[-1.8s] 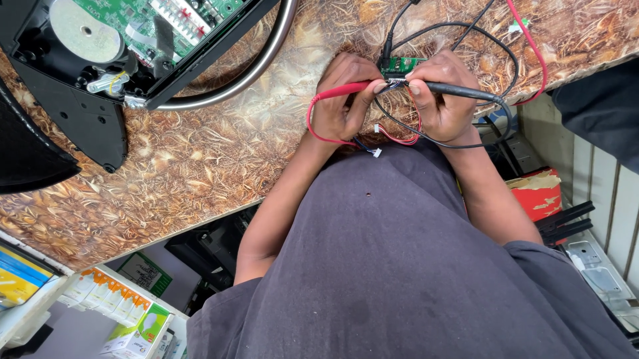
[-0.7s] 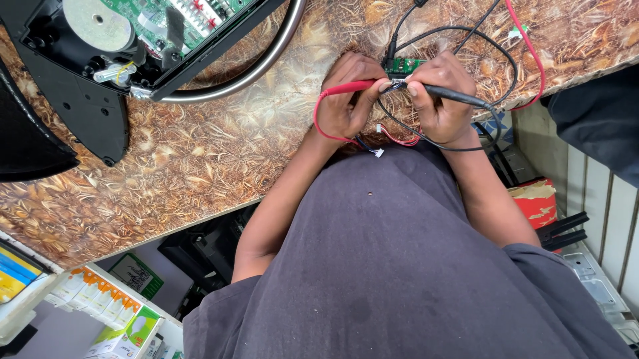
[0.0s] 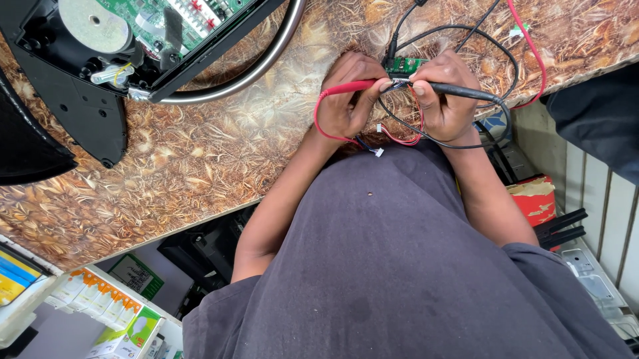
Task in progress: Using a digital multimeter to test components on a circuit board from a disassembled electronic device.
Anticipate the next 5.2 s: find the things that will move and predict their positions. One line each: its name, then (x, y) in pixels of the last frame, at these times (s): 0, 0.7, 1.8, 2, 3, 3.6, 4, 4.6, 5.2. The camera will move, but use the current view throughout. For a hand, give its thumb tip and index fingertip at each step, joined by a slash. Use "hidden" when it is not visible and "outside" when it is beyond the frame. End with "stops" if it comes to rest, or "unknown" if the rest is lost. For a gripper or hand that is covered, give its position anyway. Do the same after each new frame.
black multimeter probe: (451, 90) (436, 101) (458, 82) (458, 81) (456, 82) (434, 99) (438, 96) (455, 78) (444, 91)

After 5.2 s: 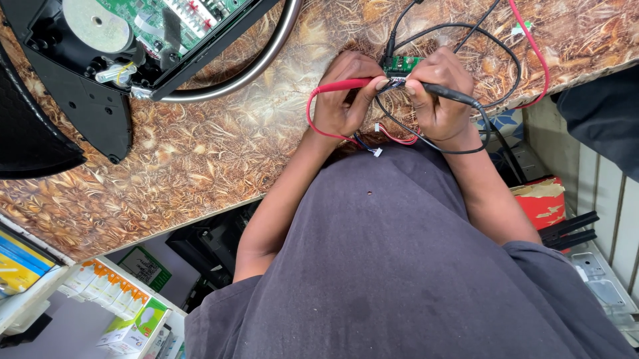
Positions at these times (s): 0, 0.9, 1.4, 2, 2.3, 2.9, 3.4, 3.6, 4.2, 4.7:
black multimeter probe: (439, 92) (461, 76) (457, 79) (449, 84) (436, 96) (439, 91) (449, 82) (455, 82) (452, 83) (444, 90)
right hand: (412, 81)/(412, 79) (425, 76)/(419, 76) (423, 79)/(417, 76) (417, 80)/(415, 78) (409, 88)/(411, 86) (411, 83)/(412, 81) (416, 79)/(416, 78) (424, 81)/(417, 78) (419, 80)/(417, 78) (413, 84)/(414, 80)

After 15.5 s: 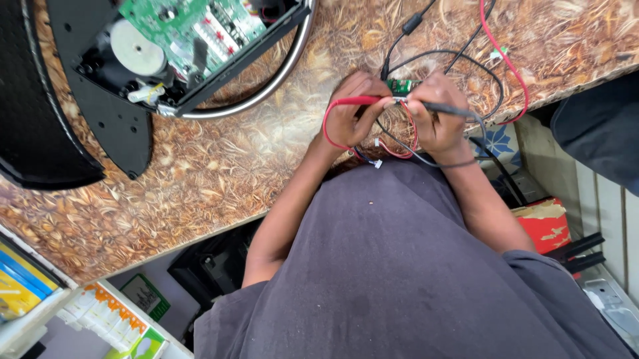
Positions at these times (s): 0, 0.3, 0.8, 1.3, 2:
red multimeter probe: (360, 100) (348, 100) (355, 83) (357, 80) (349, 81)
black multimeter probe: (440, 108) (440, 141) (433, 134) (435, 134) (440, 123)
left hand: (390, 100)/(391, 97) (374, 95)/(379, 85) (377, 80)/(381, 68) (381, 77)/(385, 67) (376, 74)/(379, 61)
right hand: (412, 106)/(409, 101) (418, 123)/(416, 106) (417, 108)/(418, 105) (421, 105)/(417, 89) (426, 95)/(423, 82)

